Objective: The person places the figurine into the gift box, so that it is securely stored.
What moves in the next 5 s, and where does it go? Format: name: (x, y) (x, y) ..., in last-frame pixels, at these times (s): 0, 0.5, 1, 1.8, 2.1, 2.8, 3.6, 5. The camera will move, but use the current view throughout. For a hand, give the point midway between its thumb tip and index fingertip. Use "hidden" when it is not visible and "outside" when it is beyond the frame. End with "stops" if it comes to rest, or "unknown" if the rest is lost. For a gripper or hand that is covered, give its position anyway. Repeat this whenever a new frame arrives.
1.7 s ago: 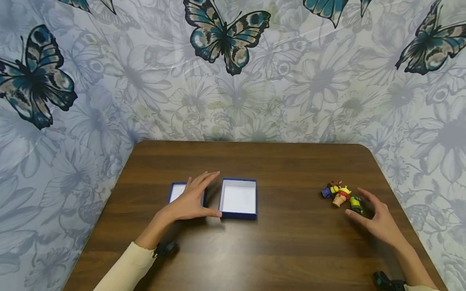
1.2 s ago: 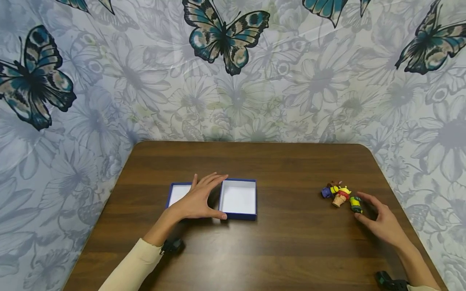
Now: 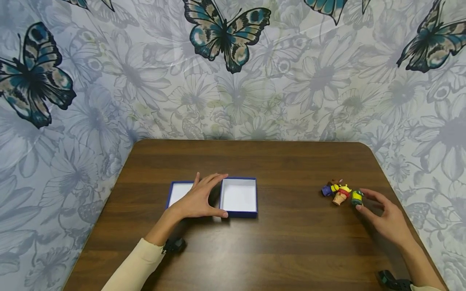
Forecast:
yellow minion figurine with goggles and teal overalls: (357, 198) (354, 194) (343, 190) (328, 190) (323, 189) (303, 188) (274, 188) (239, 191)
right hand: (352, 198) (349, 197) (336, 192) (322, 190) (317, 189) (297, 187) (268, 188) (232, 192)

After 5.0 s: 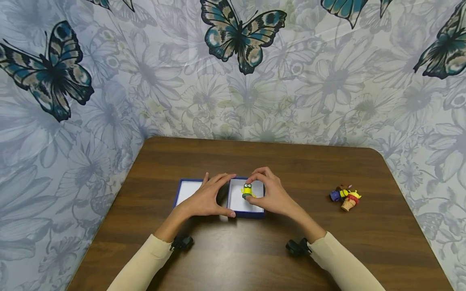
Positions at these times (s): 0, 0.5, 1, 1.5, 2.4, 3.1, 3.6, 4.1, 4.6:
yellow minion figurine with goggles and teal overalls: (248, 191) (238, 195) (235, 199) (235, 203) stops
right hand: (240, 192) (230, 195) (228, 199) (226, 204) (233, 204) (230, 204) (230, 203) (234, 196) (266, 189)

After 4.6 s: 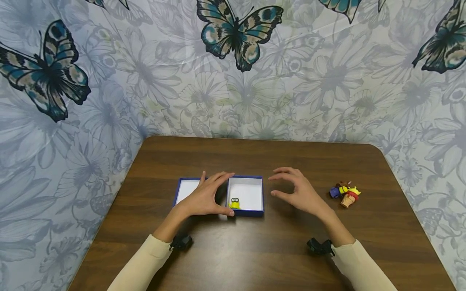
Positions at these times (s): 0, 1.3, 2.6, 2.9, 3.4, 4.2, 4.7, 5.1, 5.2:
tan figurine with red and yellow top: (350, 197) (350, 197) (352, 197) (355, 197) (360, 195) (356, 189) stops
right hand: (265, 187) (346, 194) (343, 196) (346, 195) (350, 193) stops

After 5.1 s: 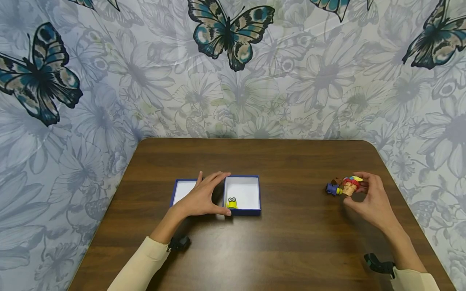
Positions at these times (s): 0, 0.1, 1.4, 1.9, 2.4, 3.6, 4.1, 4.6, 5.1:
tan figurine with red and yellow top: (351, 186) (351, 186) (343, 182) (339, 181) (328, 179) (280, 177) (264, 178) (249, 184) (243, 189)
right hand: (344, 187) (344, 187) (338, 186) (335, 185) (323, 182) (276, 178) (259, 180) (245, 186) (238, 192)

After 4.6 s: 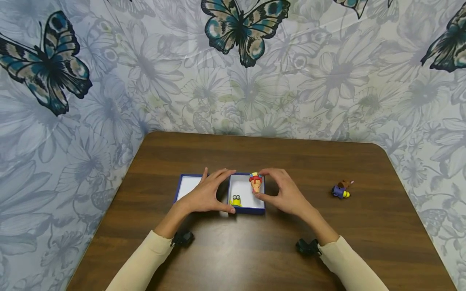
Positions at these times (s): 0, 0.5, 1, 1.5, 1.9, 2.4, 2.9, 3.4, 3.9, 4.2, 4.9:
tan figurine with red and yellow top: (256, 183) (249, 188) (245, 193) (246, 196) stops
right hand: (251, 185) (244, 190) (241, 195) (241, 198) (241, 198) (242, 198) (243, 199) (243, 194) (251, 185) (268, 183) (309, 187)

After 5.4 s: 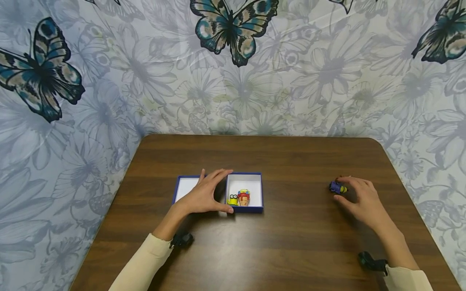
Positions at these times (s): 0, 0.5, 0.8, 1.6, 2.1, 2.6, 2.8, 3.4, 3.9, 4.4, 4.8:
yellow minion figurine in blue-purple outfit: (339, 188) (339, 188) (338, 188) (334, 189) (336, 187) (336, 181) (339, 182) (340, 185) (338, 185) (342, 178) (341, 175)
right hand: (330, 190) (335, 192) (335, 192) (330, 193) (333, 189) (333, 182) (333, 181) (330, 188) (331, 187) (334, 181) (336, 177)

